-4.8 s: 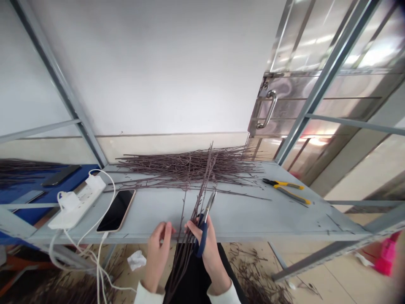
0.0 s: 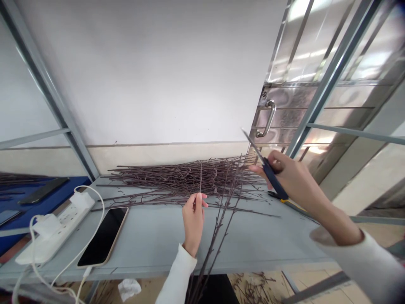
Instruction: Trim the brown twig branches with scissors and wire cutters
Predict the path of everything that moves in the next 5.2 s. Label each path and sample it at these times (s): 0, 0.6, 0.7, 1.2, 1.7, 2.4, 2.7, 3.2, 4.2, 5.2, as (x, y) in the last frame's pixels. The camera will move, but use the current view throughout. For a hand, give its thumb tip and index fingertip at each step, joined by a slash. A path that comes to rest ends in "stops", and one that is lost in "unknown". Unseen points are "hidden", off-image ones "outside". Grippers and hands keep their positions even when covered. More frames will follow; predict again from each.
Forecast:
blue-handled scissors: (267, 167) (258, 219) (255, 221) (244, 221) (244, 219) (245, 217) (259, 219) (288, 156) (245, 167) (262, 165)
brown forked twig branch: (211, 235) (210, 239) (209, 240) (212, 242) (214, 243) (212, 230) (215, 224) (221, 221) (217, 224) (216, 223)
left hand: (201, 192)/(207, 199) (200, 191)/(203, 200) (204, 192)/(204, 201) (226, 216)/(221, 210) (223, 215)/(219, 214) (213, 207)/(210, 205) (217, 208)/(214, 208) (225, 213)/(221, 217) (220, 213)/(217, 216) (220, 209)/(217, 212)
right hand: (249, 164)/(274, 169) (248, 216)/(253, 222) (245, 219)/(249, 224) (240, 217)/(233, 229) unknown

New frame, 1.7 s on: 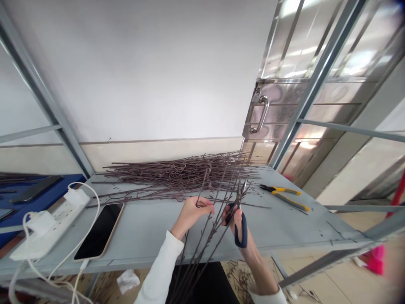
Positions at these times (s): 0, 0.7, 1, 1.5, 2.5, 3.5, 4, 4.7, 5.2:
blue-handled scissors: (235, 210) (236, 208) (249, 210) (276, 150) (237, 161) (252, 159) (250, 171) (253, 189) (247, 187)
brown forked twig branch: (206, 233) (204, 221) (208, 216) (213, 212) (210, 215) (209, 215) (209, 215) (212, 212) (214, 210)
left hand: (216, 207)/(212, 207) (205, 200)/(203, 198) (210, 200)/(207, 201) (217, 204)/(213, 209) (212, 205)/(210, 208) (212, 202)/(209, 205) (212, 201)/(209, 205) (214, 196)/(210, 197) (213, 193)/(208, 193)

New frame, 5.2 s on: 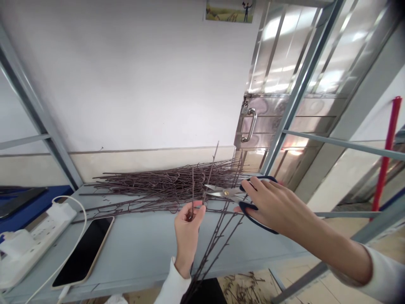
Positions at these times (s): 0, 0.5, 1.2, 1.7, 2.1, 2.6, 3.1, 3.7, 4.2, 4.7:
blue-handled scissors: (239, 198) (254, 187) (232, 183) (221, 166) (223, 163) (226, 167) (225, 197) (233, 199) (240, 193) (235, 202)
brown forked twig branch: (208, 223) (202, 221) (202, 222) (199, 218) (201, 218) (197, 217) (198, 217) (201, 211) (198, 215) (202, 211)
left hand: (206, 205)/(201, 204) (202, 203)/(199, 204) (203, 204)/(202, 202) (200, 206)/(200, 202) (200, 222)/(200, 221) (197, 211)/(196, 211) (199, 207)/(197, 207) (204, 205)/(196, 211) (198, 203)/(196, 200) (204, 206)/(202, 204)
right hand: (242, 201)/(246, 192) (242, 190)/(263, 196) (221, 184)/(224, 185) (201, 177)/(211, 173) (203, 172)/(212, 169) (213, 169)/(222, 173) (224, 199)/(229, 194) (243, 198)/(241, 196) (238, 199)/(249, 196) (240, 204)/(243, 198)

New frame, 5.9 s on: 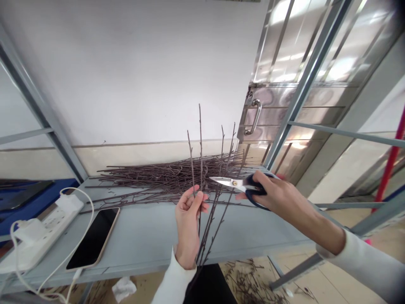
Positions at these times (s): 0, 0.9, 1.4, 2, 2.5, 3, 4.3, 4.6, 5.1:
blue-handled scissors: (243, 185) (239, 192) (251, 181) (249, 198) (234, 212) (215, 207) (201, 200) (196, 200) (191, 202)
brown forked twig branch: (203, 203) (210, 206) (207, 207) (196, 204) (192, 206) (189, 204) (181, 205) (178, 205) (177, 211)
left hand: (204, 192)/(199, 189) (213, 197)/(210, 195) (207, 194)/(205, 190) (196, 193)/(193, 188) (191, 192)/(189, 192) (187, 191)/(185, 188) (184, 184)/(176, 184) (181, 184)/(176, 180) (178, 194)/(176, 187)
right hand: (249, 187)/(254, 188) (244, 193)/(247, 190) (247, 184)/(261, 188) (240, 197)/(246, 204) (230, 212)/(222, 214) (198, 209)/(206, 207) (186, 204)/(192, 203) (181, 208)/(187, 205) (178, 207)/(183, 209)

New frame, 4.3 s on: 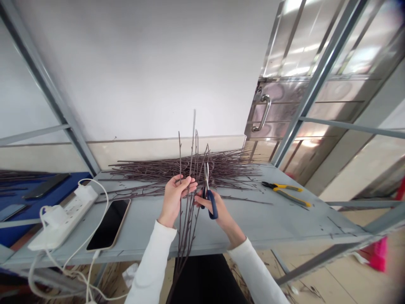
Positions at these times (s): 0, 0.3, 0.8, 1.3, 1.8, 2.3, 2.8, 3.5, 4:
blue-handled scissors: (208, 193) (203, 192) (199, 193) (205, 191) (216, 194) (214, 198) (226, 202) (219, 198) (225, 197)
left hand: (192, 176)/(184, 177) (189, 177)/(184, 173) (186, 186)/(183, 180) (192, 209)/(190, 207) (192, 210)/(189, 210) (196, 211)/(188, 213) (196, 210)/(186, 214) stops
right hand: (194, 196)/(199, 195) (190, 199)/(194, 197) (187, 198)/(191, 200) (191, 195)/(195, 194) (201, 195)/(205, 197) (201, 197)/(206, 201) (216, 203)/(225, 203) (227, 199)/(227, 196) (224, 198)/(234, 201)

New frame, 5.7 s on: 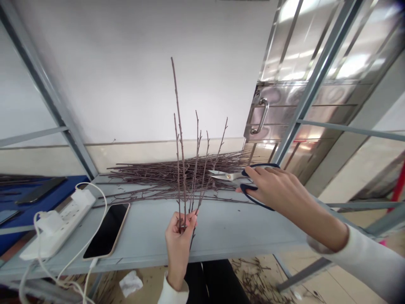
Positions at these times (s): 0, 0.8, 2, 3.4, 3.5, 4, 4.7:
blue-handled scissors: (240, 178) (241, 185) (233, 201) (235, 188) (238, 189) (233, 195) (236, 208)
brown forked twig branch: (189, 190) (191, 191) (196, 200) (204, 204) (205, 200) (211, 194) (212, 191)
left hand: (197, 216)/(187, 228) (197, 215)/(188, 226) (198, 209)/(192, 200) (205, 223)/(206, 223) (204, 220)/(204, 221) (209, 216)/(211, 219) (211, 213)/(213, 216)
right hand: (242, 185)/(249, 179) (241, 189)/(253, 186) (225, 201)/(223, 203) (214, 191)/(221, 192) (217, 191)/(224, 192) (223, 196)/(231, 200) (234, 212)/(241, 207)

